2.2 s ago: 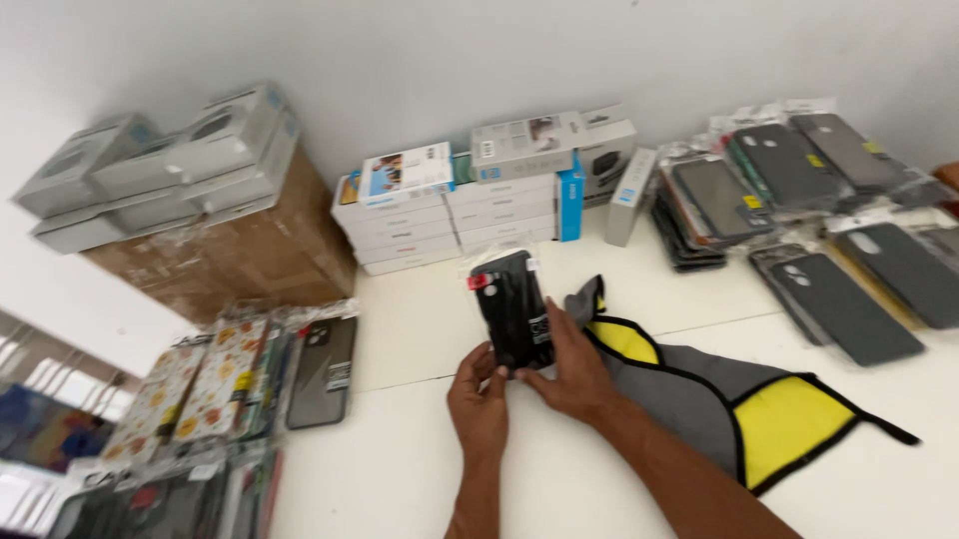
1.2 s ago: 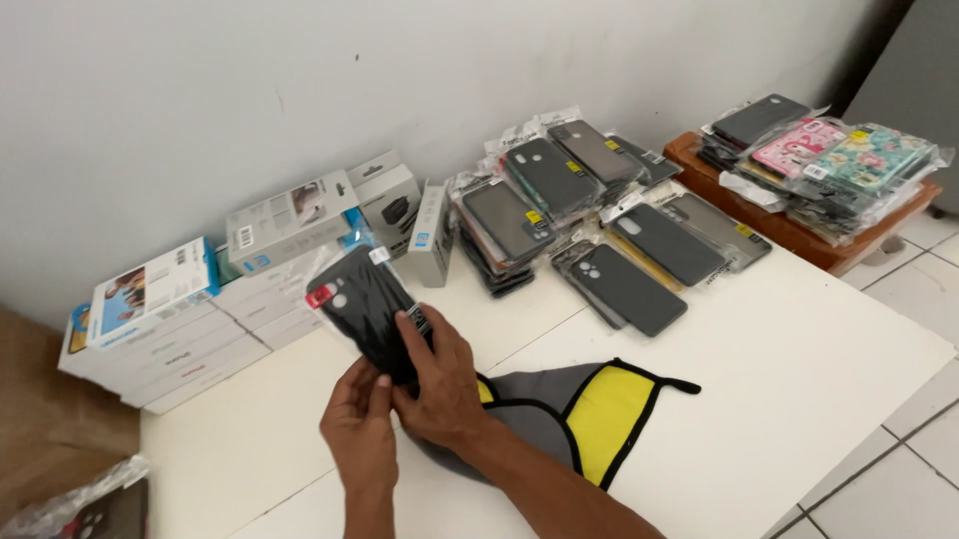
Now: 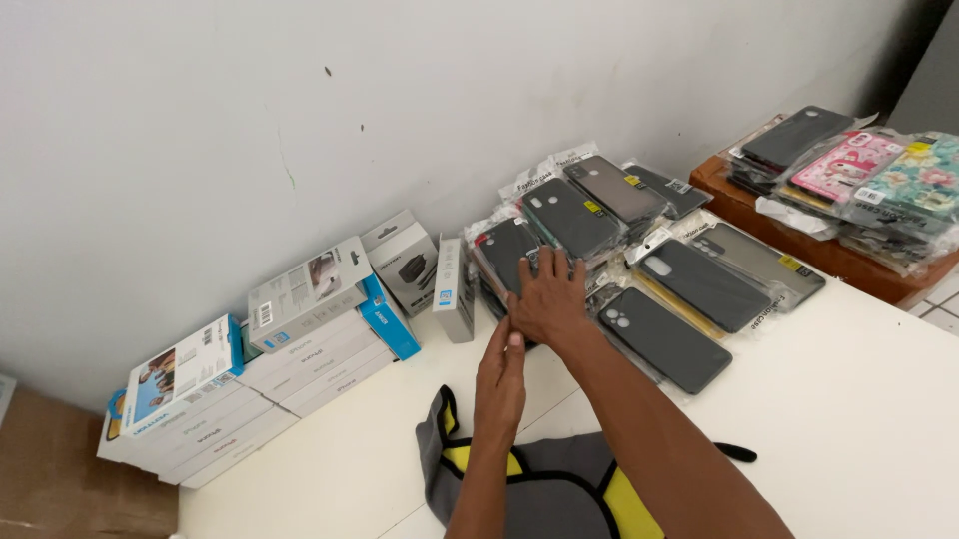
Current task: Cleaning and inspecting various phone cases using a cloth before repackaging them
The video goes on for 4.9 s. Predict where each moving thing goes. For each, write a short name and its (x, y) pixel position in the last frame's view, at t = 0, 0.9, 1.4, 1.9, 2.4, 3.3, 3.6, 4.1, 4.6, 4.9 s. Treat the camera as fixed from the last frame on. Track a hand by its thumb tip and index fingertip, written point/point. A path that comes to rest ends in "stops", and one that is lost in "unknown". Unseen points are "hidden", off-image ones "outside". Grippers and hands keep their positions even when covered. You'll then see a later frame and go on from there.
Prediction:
smoky translucent phone case in clear sleeve: outside outside outside outside outside (301, 525) (364, 504) (391, 481) (378, 487) (356, 475)
left hand: (510, 330)/(508, 315) outside outside outside outside outside outside outside outside outside/(336, 528)
right hand: (509, 296)/(525, 262) (352, 529)/(349, 473) (367, 487)/(365, 452) outside/(304, 517) outside outside/(306, 503) (352, 536)/(366, 480) (389, 504)/(398, 457) (381, 517)/(383, 454) (384, 530)/(381, 469)

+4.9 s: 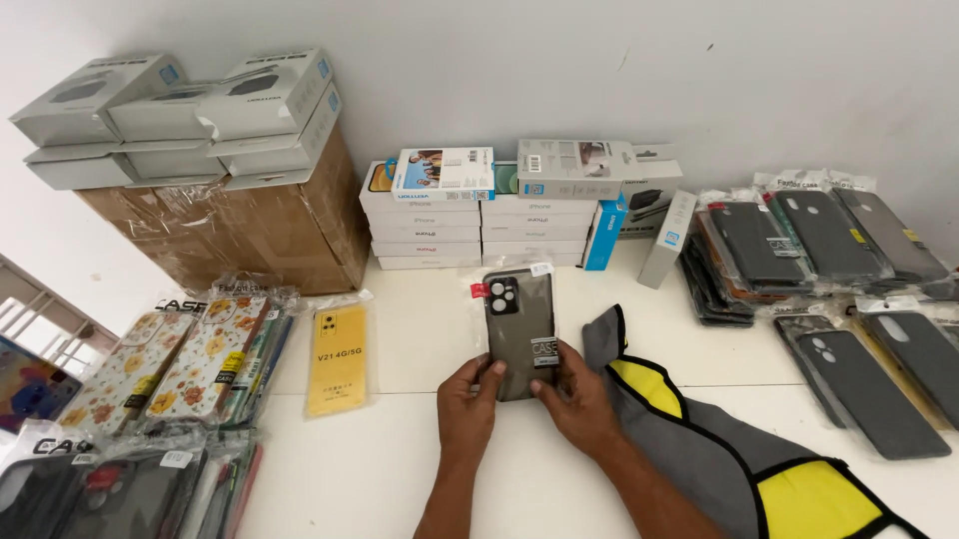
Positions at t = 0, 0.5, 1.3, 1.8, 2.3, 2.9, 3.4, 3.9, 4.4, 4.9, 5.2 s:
smoky translucent phone case in clear sleeve: (521, 332) (533, 332) (502, 338) (487, 340) (486, 339) (480, 338) (482, 340) (483, 343) (467, 338) (450, 339) (452, 338)
left hand: (500, 364)/(501, 359) (507, 365)/(506, 357) (519, 370)/(513, 339) (468, 352)/(488, 348) (461, 352)/(479, 362) (451, 348)/(471, 357) (483, 349)/(482, 345) (484, 352)/(482, 346) (468, 346)/(464, 343) (445, 337)/(443, 340) (445, 335)/(443, 339)
right hand: (533, 384)/(545, 340) (535, 383)/(546, 347) (526, 389)/(531, 374) (541, 369)/(546, 343) (535, 380)/(540, 353) (535, 380)/(538, 361) (543, 374)/(537, 362) (539, 376)/(536, 359) (529, 384)/(523, 381) (531, 384)/(528, 387) (526, 388)/(530, 387)

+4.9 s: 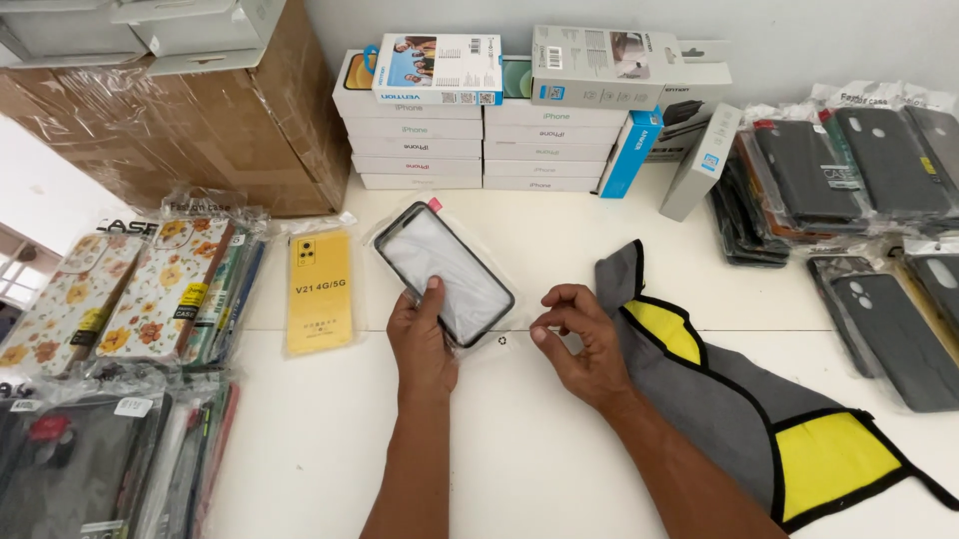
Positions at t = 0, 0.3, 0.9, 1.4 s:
smoky translucent phone case in clear sleeve: (445, 275) (447, 275) (451, 258) (451, 251)
left hand: (438, 272)/(436, 275) (438, 269)/(436, 273) (477, 291)/(449, 263) (486, 300)/(452, 263)
right hand: (536, 327)/(533, 330) (529, 330)/(534, 329) (541, 319)/(528, 317) (521, 332)/(508, 325)

